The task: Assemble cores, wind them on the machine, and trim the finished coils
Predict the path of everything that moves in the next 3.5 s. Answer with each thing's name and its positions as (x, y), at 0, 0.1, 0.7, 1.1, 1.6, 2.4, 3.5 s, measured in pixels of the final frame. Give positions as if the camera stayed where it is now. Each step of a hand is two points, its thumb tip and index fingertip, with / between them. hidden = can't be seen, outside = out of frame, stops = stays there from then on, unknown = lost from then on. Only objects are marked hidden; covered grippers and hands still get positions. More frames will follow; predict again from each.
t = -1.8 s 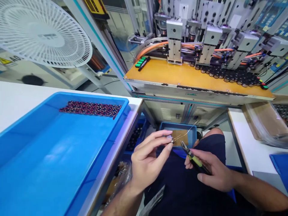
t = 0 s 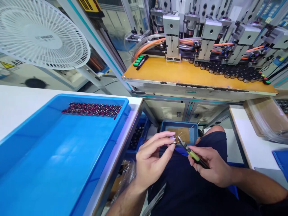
green and black cutting pliers: (193, 155) (193, 155) (196, 152) (201, 153) (197, 162) (197, 160) (182, 69)
wound coil with wire leads: (173, 140) (173, 141) (172, 143) (174, 142) (175, 143) (175, 144) (114, 172)
left hand: (173, 146)/(175, 143) (173, 146)/(176, 142) (171, 150)/(170, 149) (171, 148)/(175, 142) (171, 150)/(166, 144) (169, 152)/(163, 143) (107, 177)/(119, 163)
right hand: (194, 167)/(184, 159) (194, 169)/(184, 159) (200, 170)/(189, 146) (205, 170)/(196, 145) (205, 182)/(191, 157) (200, 179)/(185, 156) (178, 73)/(174, 61)

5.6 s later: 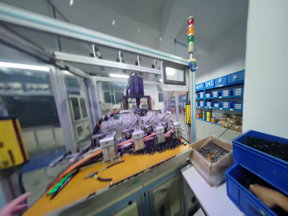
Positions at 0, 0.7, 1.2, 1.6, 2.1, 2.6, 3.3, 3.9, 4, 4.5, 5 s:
silver metal core: hidden hidden hidden (210, 164) (214, 179) (223, 182) (224, 186) (218, 188) (217, 188) (212, 189) (202, 185)
black plastic end cap: hidden hidden hidden hidden (225, 178) (226, 180) (227, 185) (220, 189) (219, 189) (211, 187) (202, 182)

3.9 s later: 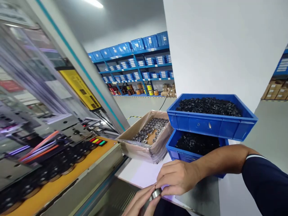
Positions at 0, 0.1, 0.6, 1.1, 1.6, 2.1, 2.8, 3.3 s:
silver metal core: (149, 196) (148, 197) (142, 204) outside (150, 206) (146, 210) (150, 215) (150, 203)
black plastic end cap: (155, 190) (153, 192) (140, 202) outside hidden hidden hidden hidden
black plastic end cap: hidden hidden hidden (175, 97) (150, 205) (148, 208) (150, 211) (148, 198)
right hand: (156, 203)/(154, 193) (158, 194)/(158, 184) unknown

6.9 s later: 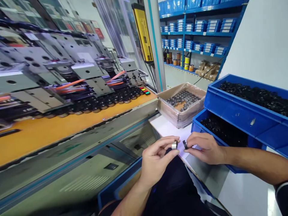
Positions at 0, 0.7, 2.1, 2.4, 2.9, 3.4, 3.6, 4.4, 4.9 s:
silver metal core: (174, 145) (175, 144) (180, 150) (182, 149) (180, 151) (163, 152) (161, 148) (185, 157) (181, 153)
black plastic end cap: (185, 145) (185, 144) (183, 151) (186, 149) (180, 148) (161, 152) (158, 148) (182, 157) hidden
black plastic end cap: hidden hidden hidden hidden hidden hidden hidden (189, 158) (186, 153)
left hand: (179, 152)/(176, 143) (181, 151)/(176, 141) (186, 158)/(182, 144) (188, 154)/(182, 144) (183, 154)/(181, 150) (173, 156)/(167, 147) (168, 152)/(162, 142) (192, 166)/(189, 151) (190, 161)/(184, 146)
right hand: (185, 151)/(187, 152) (185, 150)/(186, 151) (185, 152)/(182, 148) (185, 154)/(182, 146) (191, 145)/(187, 139) (202, 131)/(204, 134) (204, 128)/(206, 131) (191, 163)/(190, 163) (189, 155)/(186, 149)

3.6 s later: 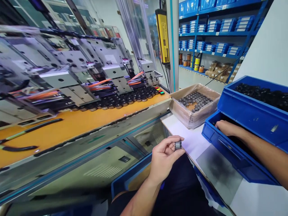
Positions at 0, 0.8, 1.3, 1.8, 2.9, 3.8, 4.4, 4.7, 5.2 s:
silver metal core: (178, 145) (202, 157) (197, 153) (198, 154) (202, 154) (201, 150) (134, 104) hidden hidden
black plastic end cap: (175, 145) (199, 157) hidden hidden hidden hidden hidden hidden hidden
black plastic end cap: hidden (206, 158) (203, 153) (203, 155) (202, 151) (201, 147) hidden hidden hidden
left hand: (185, 150)/(179, 140) (209, 167)/(206, 151) (206, 162)/(200, 146) (207, 164)/(201, 146) (200, 158)/(200, 147) (202, 157)/(201, 149) (130, 106)/(136, 105) (131, 105)/(135, 101) (189, 103)/(187, 101)
right hand: (217, 131)/(219, 134) (209, 163)/(206, 164) (206, 156)/(203, 149) (207, 158)/(203, 152) (208, 159)/(201, 151) (207, 155)/(201, 150) (204, 144)/(200, 136) (214, 126)/(211, 126) (218, 134)/(217, 137)

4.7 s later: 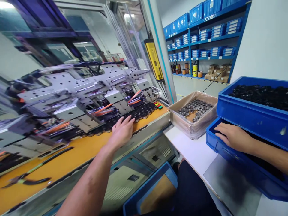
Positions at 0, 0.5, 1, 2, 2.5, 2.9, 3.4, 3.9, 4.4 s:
silver metal core: hidden hidden hidden (192, 109) (179, 160) (186, 168) (188, 172) (191, 171) (191, 175)
black plastic end cap: hidden hidden hidden hidden (199, 145) (194, 170) (195, 174) (195, 174) (194, 176)
left hand: (132, 125)/(135, 120) (189, 113)/(186, 110) (189, 114)/(186, 112) (193, 107)/(191, 106) (188, 170)/(184, 156) (191, 178)/(187, 170) (195, 183)/(188, 168) (199, 184)/(193, 165) (198, 187)/(193, 166)
right hand: (216, 136)/(214, 135) (224, 142)/(224, 146) (221, 139)/(223, 143) (222, 137)/(222, 141) (204, 144)/(203, 145) (199, 169)/(197, 170) (199, 173)/(196, 172) (199, 173)/(195, 171) (198, 179)/(191, 175)

